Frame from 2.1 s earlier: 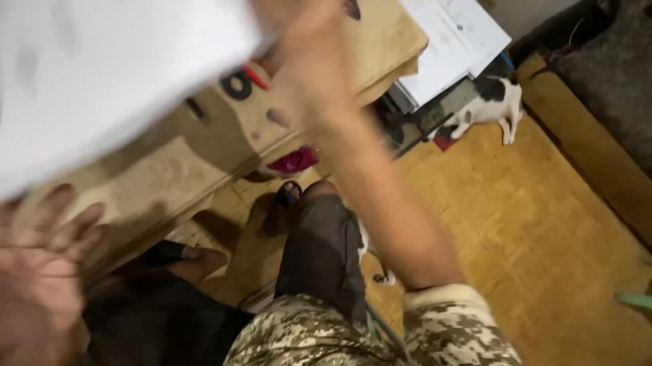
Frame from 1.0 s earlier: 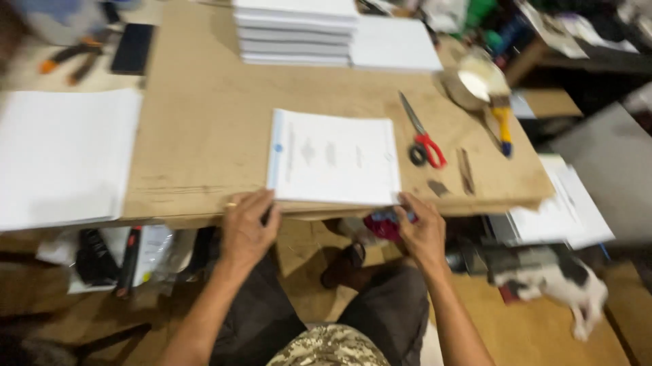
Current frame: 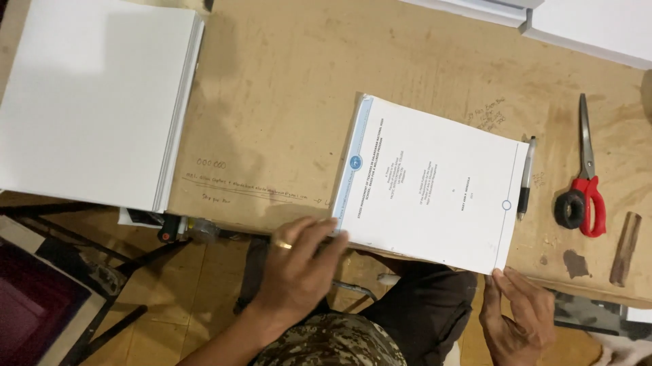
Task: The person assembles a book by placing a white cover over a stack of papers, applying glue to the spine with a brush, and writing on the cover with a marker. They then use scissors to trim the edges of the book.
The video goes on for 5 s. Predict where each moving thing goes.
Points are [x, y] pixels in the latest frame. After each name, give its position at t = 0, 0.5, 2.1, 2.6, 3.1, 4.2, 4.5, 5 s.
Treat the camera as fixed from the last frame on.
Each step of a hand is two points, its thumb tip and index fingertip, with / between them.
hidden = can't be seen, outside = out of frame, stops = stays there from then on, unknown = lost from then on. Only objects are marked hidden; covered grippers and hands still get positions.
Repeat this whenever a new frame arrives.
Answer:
printed paper stack with blue-bordered title page: [432, 183] [431, 199] stops
folded white paper sheet: hidden hidden hidden hidden hidden [422, 197] [424, 226] [411, 202]
folded white paper sheet: hidden hidden [419, 341] [491, 356] [466, 321] [483, 298] [466, 274] [488, 271]
left hand: [342, 248]/[349, 232] [257, 213]/[252, 218] [358, 323]/[368, 309] [420, 349]/[428, 321] outside/[433, 326] [380, 138]/[358, 127] [413, 142]/[397, 165] [410, 75]/[390, 102]

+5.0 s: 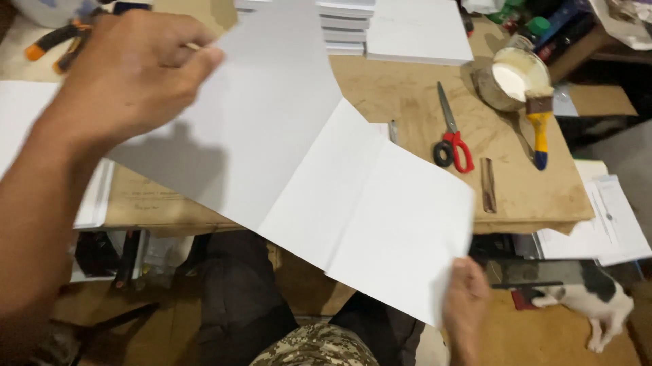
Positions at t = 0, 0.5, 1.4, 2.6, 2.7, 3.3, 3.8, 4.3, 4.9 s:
folded white paper sheet: [260, 137] [345, 200] hidden hidden hidden hidden hidden hidden hidden
folded white paper sheet: [402, 229] [522, 254] [346, 128] [311, 161] [310, 160] [316, 158] stops
black and clear marker pen: [393, 130] [393, 130] [393, 130] [393, 130] [393, 130] [394, 140] [461, 140] [459, 148] [459, 148]
red-handled scissors: [452, 132] [452, 132] [452, 132] [452, 132] [452, 132] [452, 132] [470, 130] [463, 129] [463, 129]
left hand: [214, 52]/[219, 74] [303, 157]/[296, 144] [288, 137]/[292, 150] [224, 221]/[236, 196] [224, 221]/[236, 195] [223, 213]/[233, 191] [224, 218]/[234, 192] [228, 230]/[233, 206] [231, 230]/[237, 207]
right hand: [460, 262]/[452, 261] [586, 248]/[598, 274] [442, 229]/[426, 239] [399, 222]/[400, 208] [398, 220]/[396, 208] [396, 149]/[398, 140] [464, 151]/[474, 140] [399, 223]/[399, 210] [399, 230]/[402, 217]

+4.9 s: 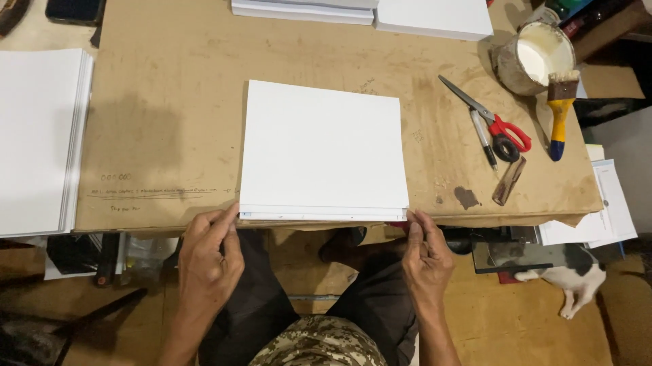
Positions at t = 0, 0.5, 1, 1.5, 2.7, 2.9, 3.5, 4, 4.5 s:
left hand: [230, 230]/[236, 204] [236, 218]/[234, 198] [236, 221]/[239, 197] [233, 223]/[237, 202] [235, 224]/[239, 205] [235, 224]/[239, 204] [228, 224]/[233, 200] [232, 220]/[237, 199] [319, 187]/[320, 162]
right hand: [414, 228]/[417, 214] [414, 216]/[423, 201] [410, 217]/[419, 203] [417, 220]/[423, 203] [417, 219]/[424, 206] [416, 220]/[423, 207] [419, 218]/[421, 205] [415, 218]/[420, 203] [503, 173]/[501, 162]

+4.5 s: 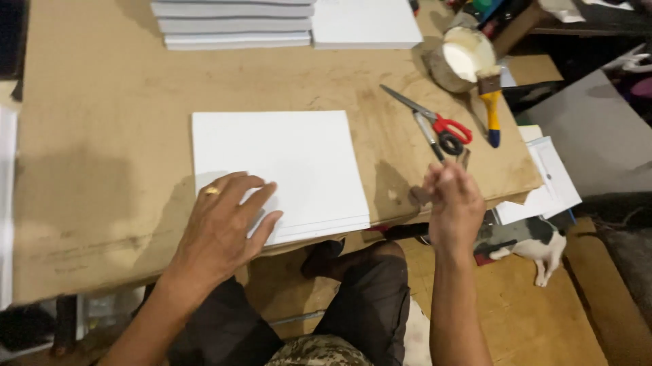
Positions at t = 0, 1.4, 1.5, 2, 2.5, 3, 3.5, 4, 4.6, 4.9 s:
glue brush with yellow and blue handle: [491, 104] [528, 18] [529, 32] [524, 53] [602, 83] [525, 92] [530, 76] [539, 89] [322, 263] [360, 242]
left hand: [276, 212]/[273, 187] [299, 209]/[297, 169] [298, 209]/[296, 171] [295, 215]/[294, 176] [297, 211]/[294, 173] [297, 213]/[296, 174] [297, 214]/[295, 174] [295, 215]/[293, 176] [286, 215]/[291, 180] [283, 214]/[288, 180]
right hand: [447, 170]/[445, 159] [510, 25]/[522, 34] [508, 37]/[522, 44] [508, 62]/[527, 64] [586, 78]/[586, 91] [527, 104]/[534, 92] [526, 71]/[525, 77] [531, 84]/[527, 93] [313, 265]/[327, 253] [354, 241]/[364, 232]

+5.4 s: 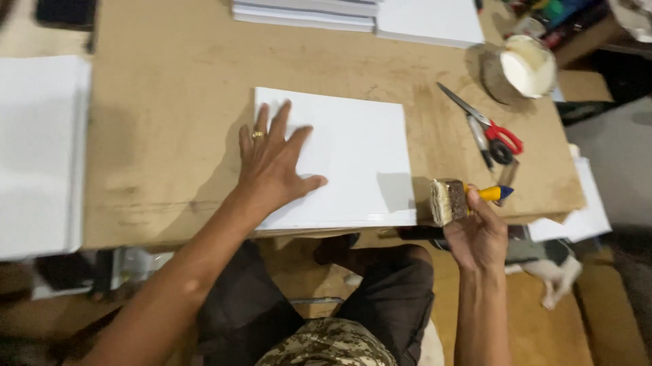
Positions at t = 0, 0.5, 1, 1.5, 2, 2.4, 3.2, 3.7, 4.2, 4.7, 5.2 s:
glue brush with yellow and blue handle: [471, 197] [445, 176] [465, 190] [421, 237] [382, 258] [304, 287] [298, 271] [292, 284] [480, 254] [550, 237] [543, 103]
left hand: [321, 184]/[307, 131] [320, 187]/[273, 127] [320, 191]/[296, 135] [330, 197]/[325, 163] [335, 200]/[326, 161] [332, 201]/[322, 164] [332, 201]/[323, 164] [329, 200]/[322, 162] [333, 199]/[324, 164] [331, 200]/[324, 163] [334, 204]/[329, 164]
right hand: [471, 192]/[463, 186] [440, 174]/[437, 172] [450, 183]/[450, 181] [399, 237]/[404, 232] [364, 247]/[371, 241] [293, 284]/[288, 265] [285, 261]/[291, 254] [274, 274]/[279, 263] [456, 239]/[463, 235] [529, 220]/[534, 221] [550, 110]/[541, 106]

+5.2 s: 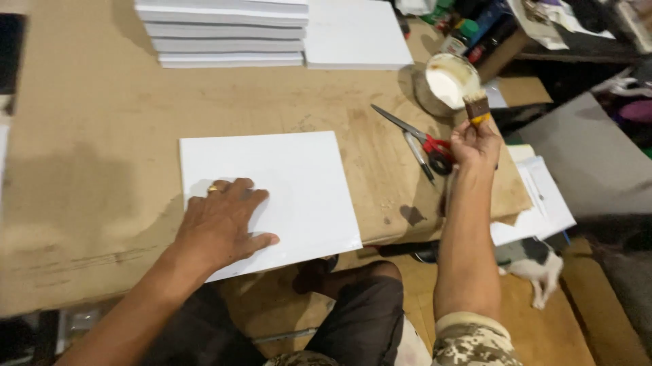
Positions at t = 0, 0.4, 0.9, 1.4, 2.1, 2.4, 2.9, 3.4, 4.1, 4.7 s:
folded white paper sheet: hidden hidden hidden hidden hidden hidden [229, 258] [229, 258] [264, 207] [19, 153]
folded white paper sheet: [270, 200] [270, 200] [271, 194] [264, 199] [259, 201] [256, 203] [285, 185] [358, 117] [375, 120] [395, 119]
glue brush with yellow and blue handle: [479, 114] [473, 131] [473, 131] [473, 131] [473, 131] [473, 131] [473, 131] [473, 131] hidden hidden
left hand: [269, 240]/[263, 198] [257, 237]/[259, 200] [257, 237]/[258, 201] [255, 234]/[257, 200] [255, 238]/[254, 198] [254, 237]/[251, 193] [237, 204]/[243, 177] [203, 191]/[175, 133] [205, 183]/[161, 125] outside
right hand: [486, 119]/[478, 116] [331, 130]/[325, 125] [316, 145]/[320, 130] [319, 146]/[319, 141] [318, 133]/[312, 132] [309, 125]/[308, 126] [323, 173]/[325, 171] [387, 167]/[385, 166] [392, 173]/[393, 172] [404, 169]/[397, 161]

